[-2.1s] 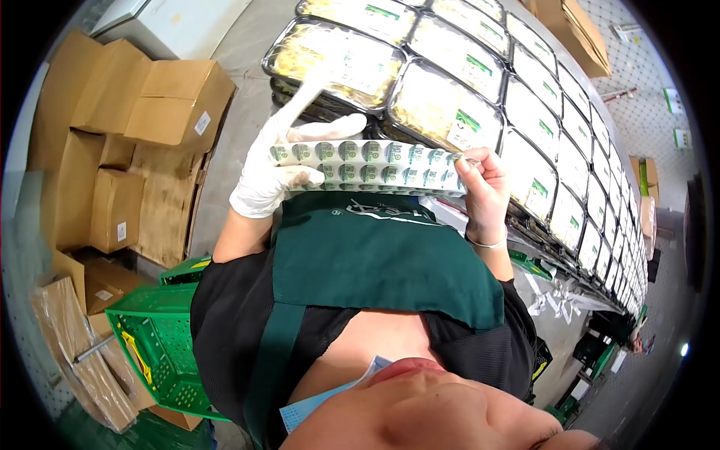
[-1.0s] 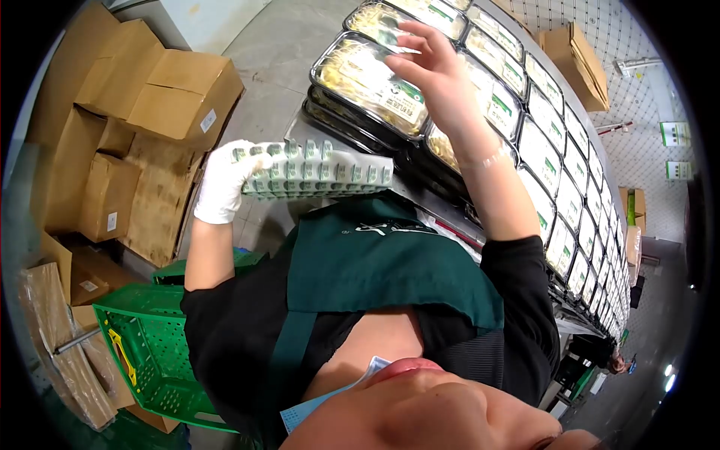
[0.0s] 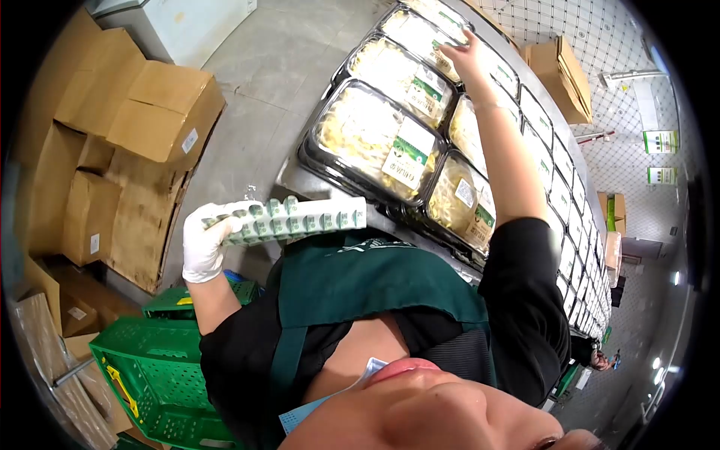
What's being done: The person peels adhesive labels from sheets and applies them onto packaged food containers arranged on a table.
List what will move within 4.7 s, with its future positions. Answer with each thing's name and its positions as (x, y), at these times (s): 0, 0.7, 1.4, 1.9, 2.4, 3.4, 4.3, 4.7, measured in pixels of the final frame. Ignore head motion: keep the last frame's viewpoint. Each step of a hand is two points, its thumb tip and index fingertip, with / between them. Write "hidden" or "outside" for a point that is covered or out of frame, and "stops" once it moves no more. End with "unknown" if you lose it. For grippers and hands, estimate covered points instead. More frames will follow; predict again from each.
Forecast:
sheet of green and white stickers: (290, 219) (308, 201) (350, 224) (387, 251) (383, 250) (371, 238) (457, 289) (453, 346)
left hand: (232, 224)/(237, 213) (236, 202)/(239, 195) (321, 204)/(319, 198) (356, 221)/(360, 219) (333, 221)/(338, 213) (315, 225)/(317, 217) (441, 279)/(436, 267) (439, 358)/(440, 346)
right hand: (438, 46)/(463, 33) (422, 2)/(433, 5) (370, 213)/(361, 175) (442, 256)/(440, 246) (492, 198)/(527, 175) (496, 102)/(517, 91) (473, 270)/(476, 256) (499, 298)/(499, 298)

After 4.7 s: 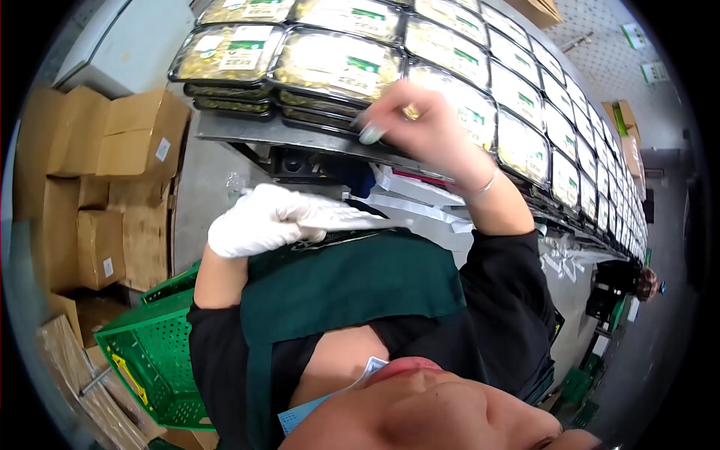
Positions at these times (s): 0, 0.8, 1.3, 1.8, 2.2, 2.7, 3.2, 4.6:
sheet of green and white stickers: (343, 218) (427, 176) (412, 195) (390, 278) (389, 295) (389, 198) (354, 198) (375, 198)
left hand: (319, 237)/(322, 221) (390, 182)/(392, 175) (326, 218)/(323, 212) (327, 301)/(318, 283) (325, 300)/(319, 289) (327, 212)/(320, 201) (311, 234)/(302, 231) (329, 222)/(322, 216)
right hand: (377, 122)/(374, 121) (438, 46)/(449, 43) (472, 181)/(473, 151) (446, 236)/(446, 235) (434, 263)/(431, 253) (463, 93)/(457, 83) outside (514, 52)/(517, 31)

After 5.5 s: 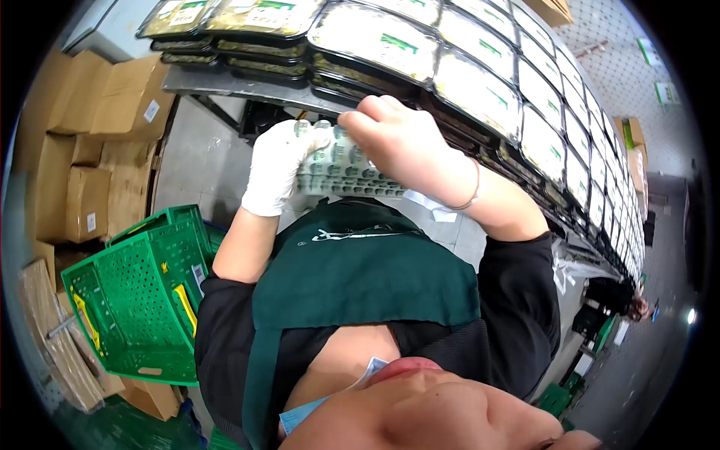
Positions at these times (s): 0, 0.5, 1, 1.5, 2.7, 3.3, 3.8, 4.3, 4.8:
sheet of green and white stickers: (343, 165) (395, 154) (372, 161) (396, 171) (519, 202) (539, 194) (519, 197) (518, 233) (539, 290)
left hand: (319, 139)/(314, 139) (336, 134)/(335, 125) (313, 147)/(309, 141) (347, 140)/(343, 135) (506, 182)/(501, 171) (530, 211)/(526, 182) (512, 208)/(514, 195) (490, 256)/(488, 255) (508, 299)/(507, 292)
right hand: (369, 141)/(354, 126) (472, 28)/(486, 4) (484, 73)/(498, 46) (547, 137)/(556, 130) (525, 176)/(530, 170) (537, 55)/(538, 47) (531, 26)/(535, 24) (582, 222)/(591, 207) (567, 268)/(566, 269)

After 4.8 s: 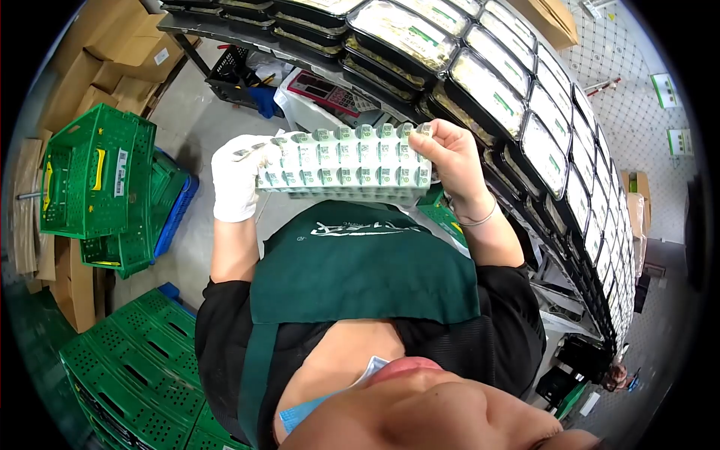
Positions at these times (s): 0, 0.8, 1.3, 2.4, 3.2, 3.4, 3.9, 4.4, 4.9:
sheet of green and white stickers: (344, 161) (392, 137) (388, 126) (378, 141) (447, 219) (455, 236) (482, 205) (478, 183) (464, 175)
left hand: (274, 152)/(273, 141) (341, 114)/(340, 109) (337, 105)/(335, 103) (331, 139)/(324, 138) (431, 204)/(429, 199) (441, 207)/(440, 202) (453, 179)/(452, 173) (446, 159)/(444, 154) (430, 156)/(425, 149)
right hand: (412, 136)/(413, 140) (494, 79)/(510, 53) (503, 57)/(519, 40) (508, 18)/(518, 21) (467, 198)/(460, 186) (481, 218)/(473, 210) (545, 153)/(563, 130) (549, 112)/(565, 96) (552, 86)/(562, 79)

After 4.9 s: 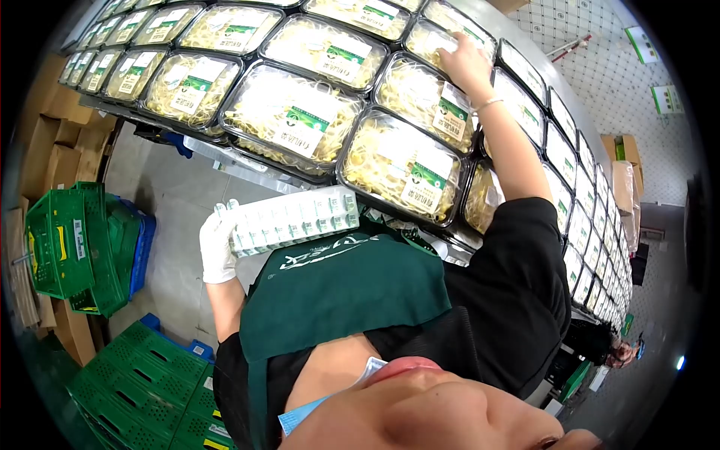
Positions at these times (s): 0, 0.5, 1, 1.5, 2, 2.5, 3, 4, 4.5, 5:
sheet of green and white stickers: (292, 220) (295, 244) (358, 314) (400, 352) (445, 309) (437, 299) (426, 329) (426, 253) (390, 259) (387, 281)
left hand: (233, 217)/(235, 207) (236, 260)/(233, 252) (337, 308)/(330, 300) (375, 363)/(380, 349) (417, 313)/(420, 298) (394, 311)/(391, 286) (388, 334)/(386, 325) (379, 265)/(372, 255) (347, 278)/(340, 274) (350, 307)/(347, 302)
right hand: (441, 50)/(461, 36) (458, 24)/(476, 26) (351, 326)/(345, 320) (501, 209)/(511, 196) (515, 148)/(514, 148) (536, 224)/(534, 211) (475, 304)/(473, 296) (546, 113)/(544, 104) (536, 96)/(550, 89) (557, 88)/(570, 84)

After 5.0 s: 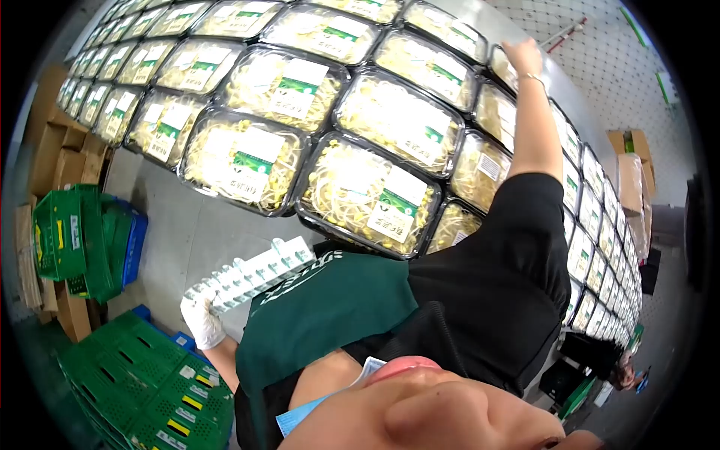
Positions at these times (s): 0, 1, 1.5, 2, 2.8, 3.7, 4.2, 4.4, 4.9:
sheet of green and white stickers: (253, 274) (290, 319) (311, 373) (391, 308) (358, 322) (374, 364) (451, 376) (475, 371) (493, 342)
left hand: (209, 293)/(205, 288) (236, 317)/(234, 309) (293, 362)/(293, 356) (342, 307)/(341, 293) (313, 331)/(308, 326) (334, 364)/(334, 357) (445, 366)/(442, 358) (475, 366)/(476, 357) (470, 342)/(471, 335)
right hand: (504, 44)/(525, 38) (347, 322)/(347, 317) (327, 368)/(299, 369) (536, 154)/(570, 124) (489, 182)/(495, 156) (531, 283)/(534, 279) (460, 384)/(464, 378) (484, 362)/(487, 363) (558, 247)/(569, 227)

